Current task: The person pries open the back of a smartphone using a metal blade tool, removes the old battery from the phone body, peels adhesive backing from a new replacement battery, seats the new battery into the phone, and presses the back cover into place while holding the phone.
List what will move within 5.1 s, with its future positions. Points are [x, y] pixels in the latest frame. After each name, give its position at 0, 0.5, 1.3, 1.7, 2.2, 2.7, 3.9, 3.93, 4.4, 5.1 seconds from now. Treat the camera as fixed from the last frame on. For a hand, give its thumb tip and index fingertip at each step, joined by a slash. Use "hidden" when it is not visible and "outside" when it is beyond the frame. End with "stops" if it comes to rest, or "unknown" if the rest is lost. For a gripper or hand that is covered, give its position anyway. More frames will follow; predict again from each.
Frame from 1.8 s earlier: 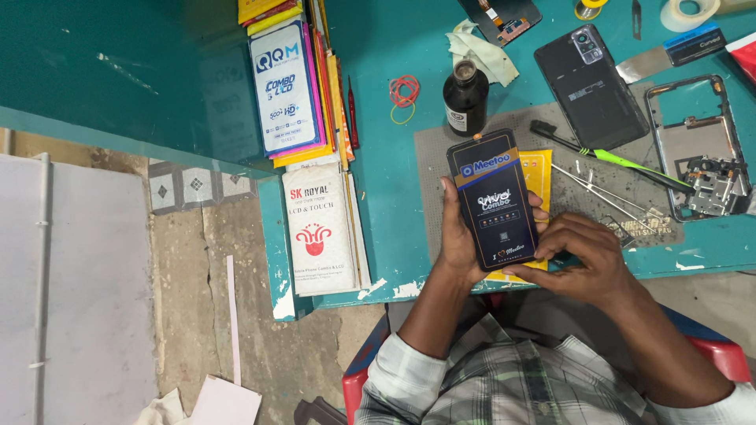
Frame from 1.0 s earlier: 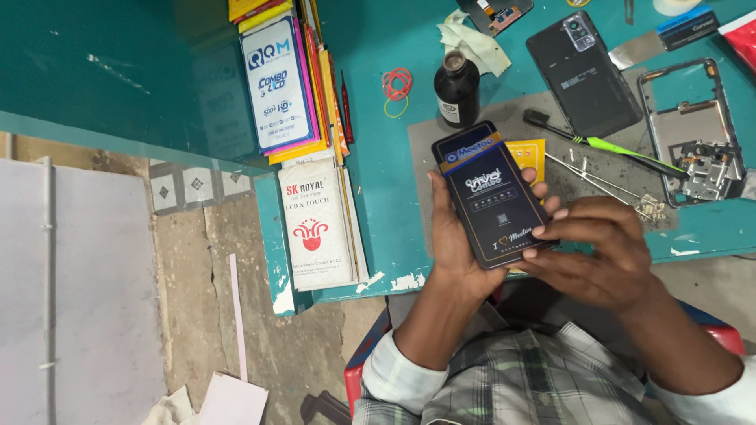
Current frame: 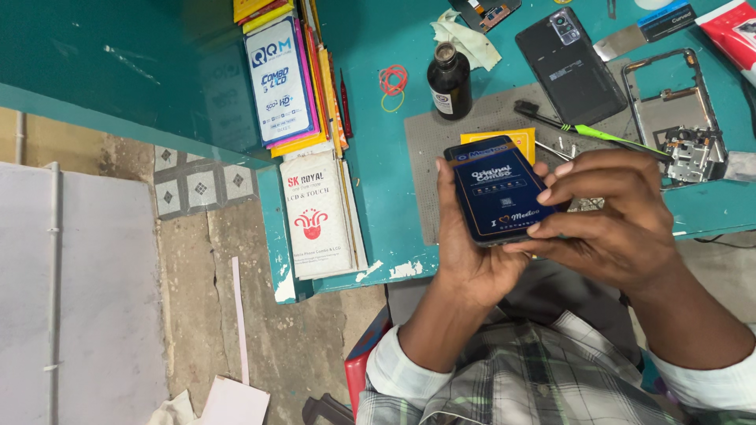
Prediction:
smartphone with printed screen film: [503, 189] [505, 190] [466, 191] [459, 186] [457, 187] [454, 189] [443, 176] [445, 176] [450, 177] [452, 178]
green and black toothbrush: [592, 132] [592, 132] [592, 132] [618, 113] [572, 196] [564, 200] [594, 165] [583, 174] [576, 175] [616, 152]
left hand: [429, 163]/[528, 164] [431, 167]/[533, 167] [435, 173]/[479, 165] [417, 167]/[467, 156] [415, 170]/[461, 155] [411, 172]/[460, 163] [406, 162]/[463, 153] stops
right hand: [511, 251]/[542, 225] [515, 251]/[553, 222] [547, 183]/[564, 162] [604, 136]/[604, 125] [532, 204]/[585, 194] [532, 201]/[587, 187] [539, 175]/[584, 169] [538, 176]/[584, 171] [538, 180]/[581, 175] [553, 173]/[598, 166]

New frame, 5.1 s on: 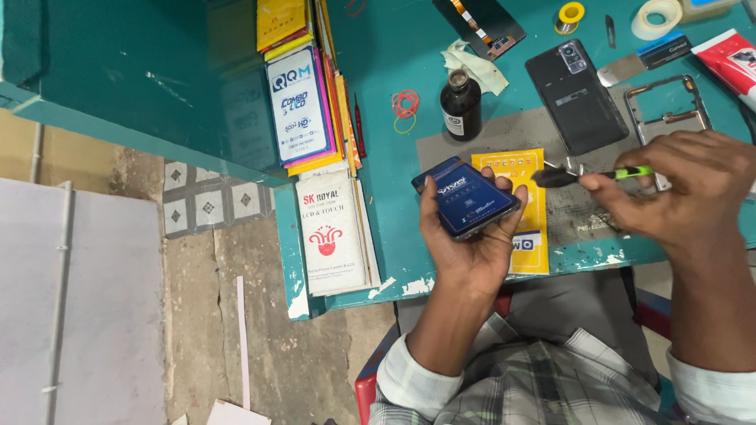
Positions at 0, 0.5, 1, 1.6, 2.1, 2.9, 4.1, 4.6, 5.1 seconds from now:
green and black toothbrush: [626, 172] [595, 206] [636, 161] [570, 165] stops
left hand: [425, 182]/[476, 171] [427, 183]/[478, 173] [416, 190]/[458, 176] [450, 182]/[504, 166] [426, 179]/[507, 164] [418, 184]/[507, 181] [410, 179]/[491, 169] [411, 176]/[497, 170] [411, 178]/[489, 169]
right hand: [565, 192]/[609, 185] [558, 206]/[604, 198] [594, 156]/[620, 165] [555, 194]/[542, 190] [529, 217]/[517, 203] [533, 223]/[524, 209] [515, 251]/[511, 198] [511, 249]/[507, 195] [509, 249]/[505, 195]

